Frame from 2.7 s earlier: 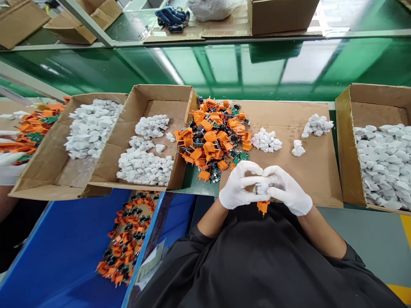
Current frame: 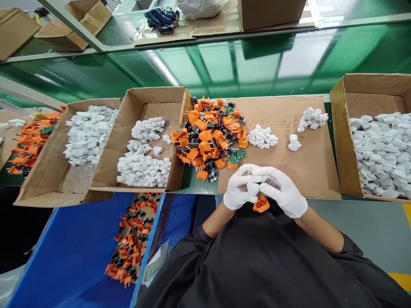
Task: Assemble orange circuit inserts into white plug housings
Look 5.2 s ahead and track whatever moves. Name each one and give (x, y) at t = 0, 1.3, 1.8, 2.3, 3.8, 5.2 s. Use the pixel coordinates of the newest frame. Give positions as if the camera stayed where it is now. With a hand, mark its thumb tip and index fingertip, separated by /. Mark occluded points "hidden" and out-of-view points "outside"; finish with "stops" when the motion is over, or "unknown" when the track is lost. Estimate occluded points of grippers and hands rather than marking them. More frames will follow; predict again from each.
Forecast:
orange plug insert with circuit board: (261, 204) (236, 201) (239, 191) (240, 198) (248, 192) (251, 188)
white plug housing: (254, 188) (255, 187) (256, 183) (262, 187) (254, 179) (261, 177)
left hand: (257, 207)/(262, 181) (252, 186)/(260, 159) (255, 182)/(258, 188) (261, 184)/(264, 196) (252, 173)/(259, 185) (262, 171)/(263, 178)
right hand: (259, 186)/(252, 175) (254, 195)/(247, 182) (257, 190)/(251, 175) (257, 192)/(253, 178) (257, 187)/(256, 166) (251, 179)/(246, 168)

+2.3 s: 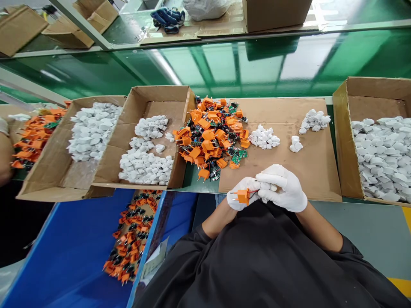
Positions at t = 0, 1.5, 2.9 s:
orange plug insert with circuit board: (243, 196) (251, 190) (254, 187)
white plug housing: (266, 186) (257, 178) (264, 175)
left hand: (262, 184)/(265, 196) (255, 173)/(260, 185) (264, 171)/(265, 178)
right hand: (259, 192)/(255, 177) (258, 187)/(258, 166) (253, 178)/(248, 168)

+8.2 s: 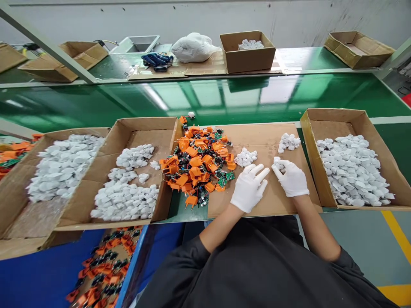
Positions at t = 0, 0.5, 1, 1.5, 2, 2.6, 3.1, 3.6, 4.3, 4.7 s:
orange plug insert with circuit board: hidden hidden hidden hidden hidden (225, 178) (237, 198) (238, 200) (243, 196) (261, 194)
white plug housing: hidden hidden hidden hidden hidden (262, 180) (245, 187) (250, 171) (249, 186) (250, 190)
handful of small white plastic parts: (260, 176) (272, 171) (279, 175) (257, 182) (252, 181) stops
left hand: (264, 180)/(270, 170) (274, 173)/(276, 165) (279, 177)/(281, 173) (270, 180)/(268, 188) (224, 186)/(227, 176) (223, 170)/(225, 168) (232, 174)/(231, 168) (246, 181)/(244, 169) (239, 179)/(240, 177) (245, 192)/(244, 184)
right hand: (276, 166)/(276, 163) (278, 173)/(284, 169) (279, 178)/(287, 162) (261, 187)/(260, 172) (269, 183)/(268, 177) (262, 186)/(257, 178) (243, 195)/(238, 188) (250, 179)/(246, 173) (249, 188)/(243, 181) (252, 191)/(247, 183)

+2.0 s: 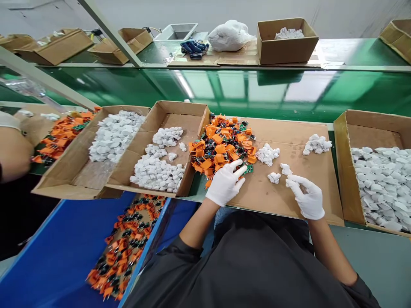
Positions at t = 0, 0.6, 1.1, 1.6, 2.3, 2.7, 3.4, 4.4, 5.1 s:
orange plug insert with circuit board: hidden (246, 170) (254, 191) (257, 194) (262, 190) (282, 192) (280, 194) (267, 197) (272, 212)
white plug housing: hidden (283, 179) (264, 183) (272, 168) (270, 181) (271, 186) (270, 189) (270, 189) (267, 191)
left hand: (242, 178)/(246, 168) (245, 161)/(247, 160) (253, 167)/(251, 162) (267, 177)/(266, 164) (261, 174)/(260, 171) (267, 187)/(264, 179) (271, 198)/(263, 182) (267, 192)/(264, 175) (269, 198)/(270, 187)
right hand: (289, 183)/(288, 177) (282, 185)/(278, 176) (261, 189)/(257, 182) (272, 176)/(268, 169) (269, 184)/(265, 176) (273, 188)/(269, 178) (269, 190)/(268, 185) (271, 195)/(265, 183) (269, 196)/(268, 192)

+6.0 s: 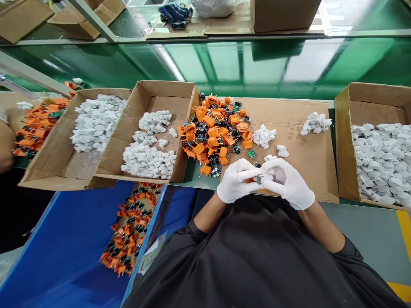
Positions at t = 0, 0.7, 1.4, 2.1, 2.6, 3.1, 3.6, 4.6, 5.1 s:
orange plug insert with circuit board: (260, 185) (257, 184) (254, 182) (258, 185) (268, 187) (269, 189) (267, 194) (266, 194) (269, 190)
right hand: (262, 182)/(265, 171) (260, 183)/(262, 172) (261, 181)/(261, 168) (261, 176)/(260, 163) (272, 168)/(261, 162) (264, 172)/(258, 163) (259, 181)/(256, 170) (260, 187)/(260, 175) (261, 175)/(257, 166)

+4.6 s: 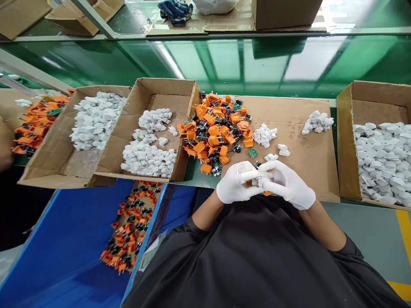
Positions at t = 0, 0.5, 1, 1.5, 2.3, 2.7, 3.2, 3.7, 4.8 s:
orange plug insert with circuit board: (267, 192) (270, 189) (271, 184) (274, 195) (271, 193) (269, 191) (268, 195) (270, 192) (258, 201)
white plug housing: (259, 181) (259, 175) (258, 187) (260, 187) (260, 183) (262, 179) (262, 179) (263, 184) (251, 175)
left hand: (269, 186)/(268, 178) (272, 185)/(266, 171) (266, 195)/(265, 176) (271, 196)/(270, 180) (269, 187)/(266, 180) stops
right hand: (261, 185)/(261, 174) (262, 173)/(258, 164) (263, 193)/(261, 167) (263, 185)/(260, 172) (260, 185)/(261, 173) (261, 183)/(258, 167) (260, 187)/(256, 171) (262, 180)/(256, 169) (259, 181)/(253, 166)

